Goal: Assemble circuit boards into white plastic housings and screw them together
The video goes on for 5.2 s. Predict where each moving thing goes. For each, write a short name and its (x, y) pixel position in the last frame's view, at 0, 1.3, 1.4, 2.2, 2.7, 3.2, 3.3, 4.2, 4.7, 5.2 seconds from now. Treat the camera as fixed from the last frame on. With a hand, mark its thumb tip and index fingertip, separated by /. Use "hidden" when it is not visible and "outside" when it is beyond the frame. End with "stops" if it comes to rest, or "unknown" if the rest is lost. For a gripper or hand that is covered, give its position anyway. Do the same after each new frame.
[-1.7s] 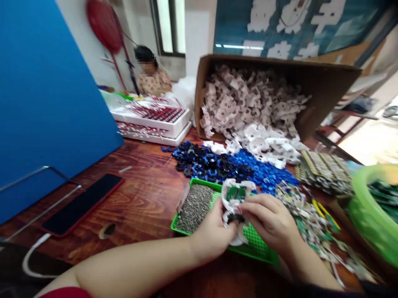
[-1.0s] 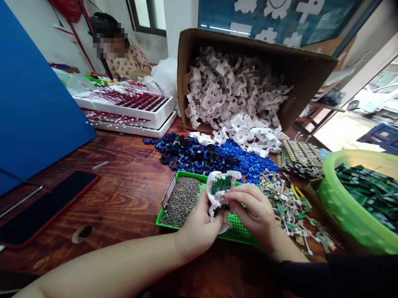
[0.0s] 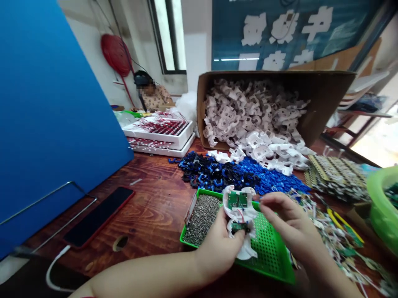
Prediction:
left hand: (249, 232)/(243, 204) (242, 217)/(244, 201) (240, 214)/(243, 202) (237, 211)/(238, 206) (240, 218)/(242, 201) (241, 218)/(244, 207) (240, 217)/(242, 209) (238, 214)/(241, 203) stops
right hand: (261, 209)/(261, 202) (243, 211)/(240, 205) (242, 215)/(239, 205) unknown

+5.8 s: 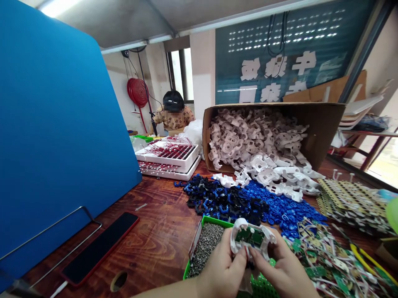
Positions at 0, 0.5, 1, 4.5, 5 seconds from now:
white plastic housing with circuit board: (251, 245) (250, 247) (247, 252) hidden hidden
left hand: (248, 247)/(249, 237) (249, 247)/(250, 236) (246, 250)/(247, 236) (234, 201)/(234, 193) (233, 174)/(233, 168)

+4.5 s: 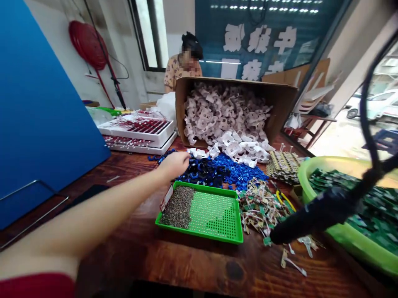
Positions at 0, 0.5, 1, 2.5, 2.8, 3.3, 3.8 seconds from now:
white plastic housing: (198, 154) (199, 153) (205, 146) (198, 210) (198, 211) (191, 206) (191, 209)
green circuit board: hidden hidden hidden (216, 181) (225, 181) (199, 192) (198, 197)
left hand: (196, 168)/(198, 162) (201, 148)/(202, 143) (196, 148)/(196, 148) (200, 216)/(209, 199) (202, 216)/(209, 203) (198, 206)/(200, 190) (197, 210)/(200, 193)

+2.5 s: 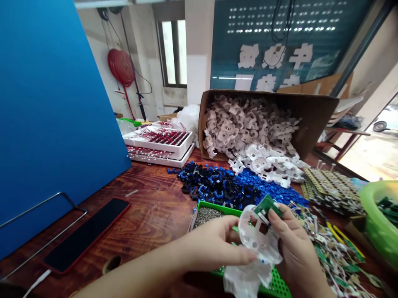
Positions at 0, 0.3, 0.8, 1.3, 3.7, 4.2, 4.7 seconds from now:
white plastic housing: (254, 252) (254, 255) (241, 244) (239, 247) (229, 231) (229, 233) (229, 236)
green circuit board: (267, 209) (282, 211) (245, 222) (243, 228) (229, 228) (231, 219) (231, 220)
left hand: (264, 266)/(260, 233) (264, 266)/(263, 241) (248, 244)/(245, 219) (246, 249)/(244, 221) (238, 254)/(230, 220) (235, 228)/(230, 212) (236, 228)/(230, 211)
right hand: (269, 216)/(272, 210) (284, 218)/(292, 209) (255, 229)/(255, 221) (252, 226)/(246, 219) unknown

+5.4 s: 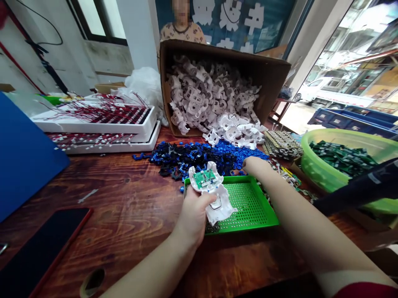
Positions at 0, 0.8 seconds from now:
left hand: (219, 194)/(211, 178) (222, 209)/(207, 177)
right hand: (242, 170)/(246, 168) (233, 189)/(224, 180)

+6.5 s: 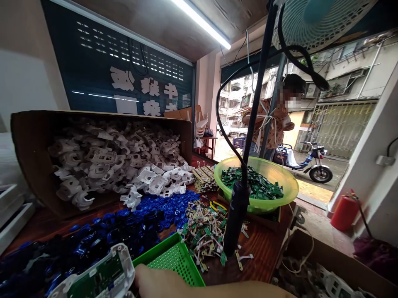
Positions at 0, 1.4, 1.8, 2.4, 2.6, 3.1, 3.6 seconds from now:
black electric screwdriver: (237, 217) (237, 217) (237, 217) (237, 217) (237, 217) (237, 217) (246, 203)

